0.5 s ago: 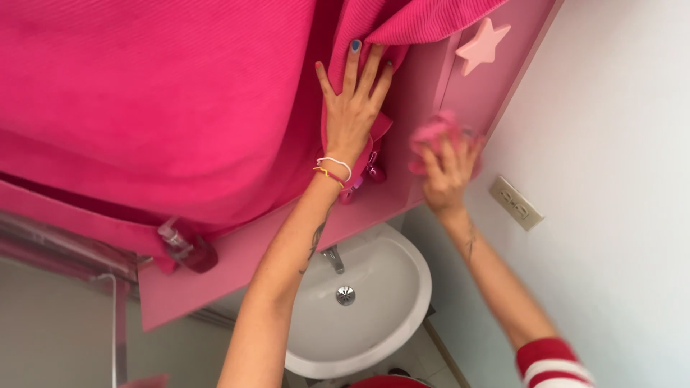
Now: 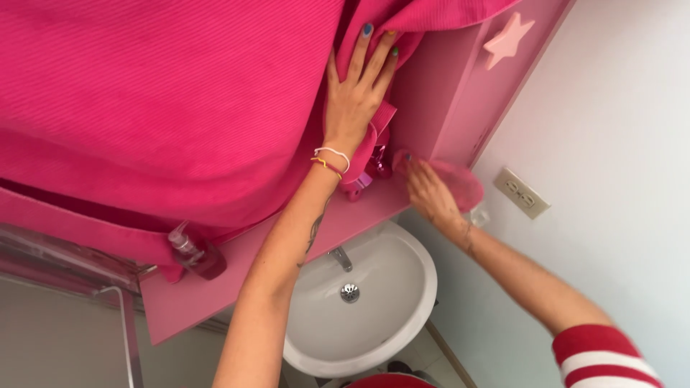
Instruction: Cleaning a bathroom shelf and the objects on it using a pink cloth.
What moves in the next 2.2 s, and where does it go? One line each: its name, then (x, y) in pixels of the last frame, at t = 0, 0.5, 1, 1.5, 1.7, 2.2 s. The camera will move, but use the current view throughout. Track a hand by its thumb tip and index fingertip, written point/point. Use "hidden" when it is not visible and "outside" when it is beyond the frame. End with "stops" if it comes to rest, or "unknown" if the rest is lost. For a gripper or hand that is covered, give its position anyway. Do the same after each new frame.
small pink cleaning cloth: (453, 183) (432, 187) (421, 207) (425, 250) (435, 251) (462, 242)
large hot pink ribbed fabric: (350, 38) (352, 36) (362, 42) (369, 59) (377, 76) (377, 76)
left hand: (372, 79)/(391, 48) (371, 84)/(391, 50) (378, 94)/(402, 60) (396, 156)/(418, 128) (416, 204)/(433, 179) (448, 260)/(451, 238)
right hand: (415, 192)/(410, 169) (393, 185)/(392, 162) (389, 192)/(388, 178) (434, 230)/(428, 209) (445, 232)/(435, 209) (468, 232)/(464, 209)

